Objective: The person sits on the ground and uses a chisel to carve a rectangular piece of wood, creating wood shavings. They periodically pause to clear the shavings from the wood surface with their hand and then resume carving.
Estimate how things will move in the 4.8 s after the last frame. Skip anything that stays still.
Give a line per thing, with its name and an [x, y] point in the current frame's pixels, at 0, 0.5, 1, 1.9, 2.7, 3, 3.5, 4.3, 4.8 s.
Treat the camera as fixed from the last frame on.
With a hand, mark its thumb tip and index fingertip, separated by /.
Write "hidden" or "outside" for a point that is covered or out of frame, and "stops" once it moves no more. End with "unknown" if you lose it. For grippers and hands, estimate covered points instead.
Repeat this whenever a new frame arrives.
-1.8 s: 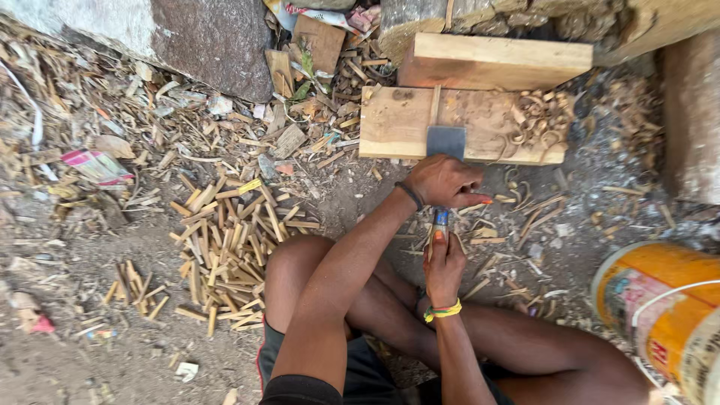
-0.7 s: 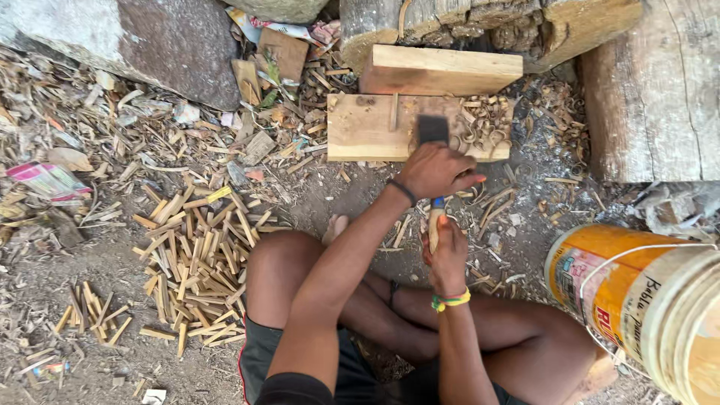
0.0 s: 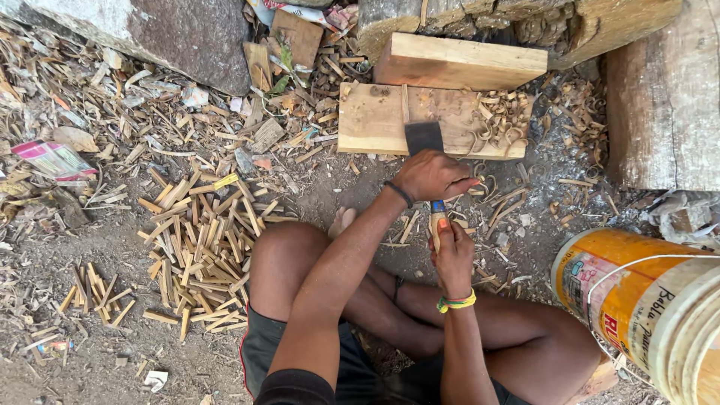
wide-blade chisel with wooden handle: [433, 188] [428, 189] [421, 174] [436, 154] [456, 192] [458, 193] [436, 195] [425, 188] [425, 159]
left hand: [476, 182]/[456, 181] [468, 181]/[452, 173] [462, 174]/[442, 170] [459, 154]/[449, 146] [414, 128]/[414, 106] [414, 126]/[416, 95] [483, 196]/[490, 155] [467, 185]/[452, 176] [471, 151]/[452, 143]
right hand: [445, 224]/[433, 232] [431, 224]/[427, 237] [421, 211]/[418, 225] [444, 182]/[423, 190] [453, 225]/[445, 234] [458, 227]/[449, 234] [442, 231]/[431, 237] [433, 228]/[422, 234] [422, 193]/[415, 208]

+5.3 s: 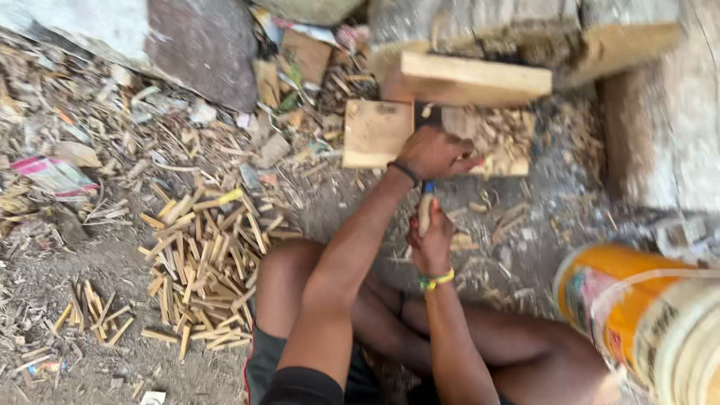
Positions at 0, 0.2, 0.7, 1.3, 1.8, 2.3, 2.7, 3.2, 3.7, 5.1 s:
wide-blade chisel with wooden handle: [429, 171] [470, 188] [445, 215] [443, 210] [437, 207] [429, 205] [427, 197] [425, 177] [426, 169] [472, 214]
left hand: [481, 168]/[468, 160] [524, 193]/[504, 186] [486, 212]/[468, 207] [484, 207]/[467, 204] [477, 202]/[463, 199] [472, 197]/[459, 190] [468, 193]/[453, 188] [464, 176]/[448, 172] [469, 165]/[458, 165] [425, 148]/[426, 118]
right hand: [440, 207]/[422, 215] [471, 226]/[448, 230] [454, 246]/[444, 254] [453, 245]/[440, 252] [448, 243]/[436, 252] [433, 237]/[424, 247] [427, 229]/[419, 244] [425, 211]/[416, 226] [427, 205]/[427, 214] [472, 251]/[461, 256]

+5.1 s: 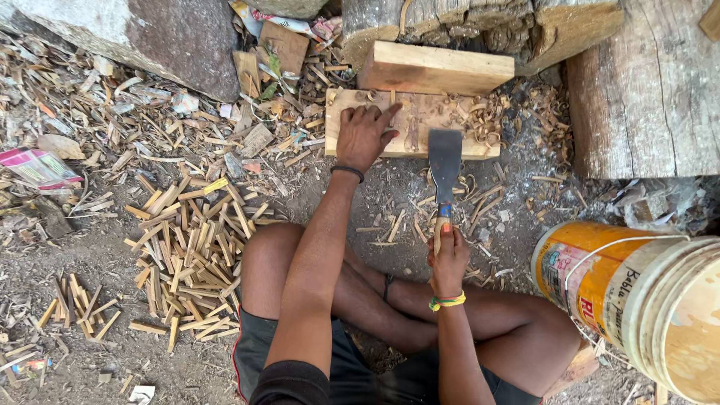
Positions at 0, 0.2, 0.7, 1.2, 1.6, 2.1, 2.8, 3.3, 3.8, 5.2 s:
wide-blade chisel with wooden handle: [444, 192] [438, 192] [417, 188] [409, 189] [404, 181] [401, 162] [462, 183] [449, 189] [426, 193] [407, 164]
left hand: [397, 131]/[396, 102] [415, 138]/[400, 93] [455, 184]/[448, 173] [448, 174]/[432, 171] [443, 169]/[430, 164] [442, 142]/[425, 141] [397, 136]/[392, 107] [404, 136]/[401, 113] [454, 176]/[454, 135] [447, 152]/[429, 148]
right hand: [447, 227]/[436, 233] [443, 225]/[432, 233] [429, 224]/[418, 234] [420, 222]/[409, 232] [409, 215]/[401, 229] [404, 190]/[395, 203] [462, 209]/[443, 217] [451, 225]/[439, 232] [435, 225]/[425, 233] [410, 197]/[405, 206]

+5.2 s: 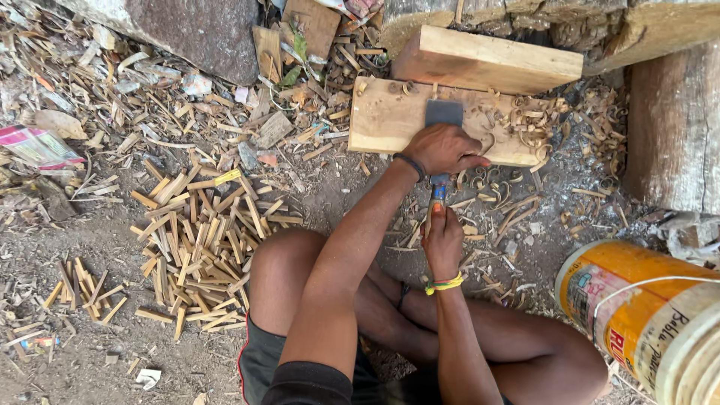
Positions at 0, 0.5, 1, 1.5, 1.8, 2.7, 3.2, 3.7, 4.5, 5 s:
wide-blade chisel with wooden handle: [440, 172] [439, 164] [585, 225] [555, 263] [524, 270] [475, 242] [460, 229] [464, 232] [427, 216] [423, 224]
small thin wooden stick: [434, 92] [434, 92] [434, 92] [407, 135] [320, 172] hidden hidden hidden hidden hidden
left hand: [488, 166]/[467, 157] [487, 165]/[469, 156] [452, 131]/[429, 103] [400, 158]/[399, 143] [310, 210]/[310, 191] [34, 292]/outside outside [61, 111]/[17, 78] [157, 204]/[162, 196] [179, 213]/[184, 209]
right hand: [439, 208]/[431, 216] [441, 200]/[427, 204] [572, 259]/[545, 256] [545, 292]/[522, 290] [519, 291]/[498, 288] [472, 260]/[464, 260] [452, 256]/[460, 247] [460, 260]/[458, 259] [435, 246]/[442, 248] [428, 253]/[437, 249]

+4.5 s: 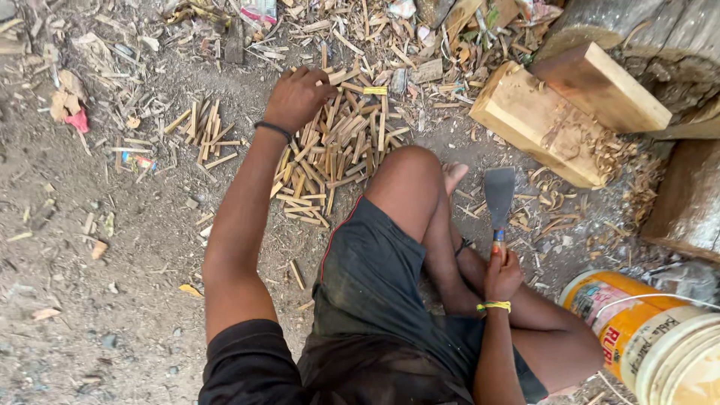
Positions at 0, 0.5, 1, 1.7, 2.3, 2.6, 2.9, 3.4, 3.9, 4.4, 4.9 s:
wide-blade chisel with wooden handle: [498, 223] [495, 226] [499, 230] [524, 249] [531, 243] [525, 245] [525, 248] [522, 246] [518, 252] [676, 304] [547, 225]
small thin wooden stick: hidden hidden [300, 111] [531, 142] [550, 132] [550, 132] [548, 138] [546, 139] [545, 135] stops
left hand: [324, 100]/[331, 96] [314, 123]/[316, 123] [284, 125]/[281, 118] [511, 152]/[501, 141] [522, 118]/[523, 115] [533, 111]/[546, 113] [536, 131]/[543, 112] [532, 154]/[543, 135] [525, 150]/[539, 130] [515, 147]/[524, 133] [518, 155]/[519, 150]
right hand: [497, 249]/[499, 255] [492, 250]/[496, 253] [493, 257]/[493, 262] [515, 275]/[502, 280] [525, 265]/[510, 264] [520, 270]/[504, 270] [518, 272]/[503, 272] [516, 271]/[501, 272] [513, 278]/[500, 275] [615, 300]/[610, 298] [523, 244]/[519, 243]

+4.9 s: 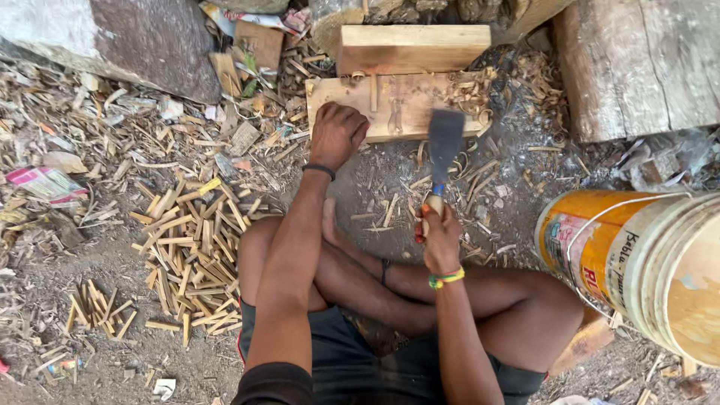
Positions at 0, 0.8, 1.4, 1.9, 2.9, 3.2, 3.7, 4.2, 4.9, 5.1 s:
wide-blade chisel with wooden handle: [440, 174] [399, 173] [392, 169] [392, 162] [497, 175] [511, 212] [544, 209] [487, 194] [455, 189] [434, 196]
left hand: [367, 129]/[365, 124] [437, 166]/[422, 165] [428, 159]/[413, 157] [427, 142]/[419, 141] [428, 219]/[423, 209] [339, 190]/[326, 179] [256, 176]/[285, 178] [266, 188]/[299, 171] [335, 255]/[327, 240] [347, 247]/[335, 229]
right hand: [428, 210]/[426, 209] [416, 200]/[402, 213] [404, 201]/[390, 214] [402, 195]/[391, 208] [489, 200]/[470, 204] [478, 238]/[473, 234] [496, 234]/[492, 233] [448, 215]/[451, 216] [434, 220]/[438, 216] [424, 225]/[428, 224]

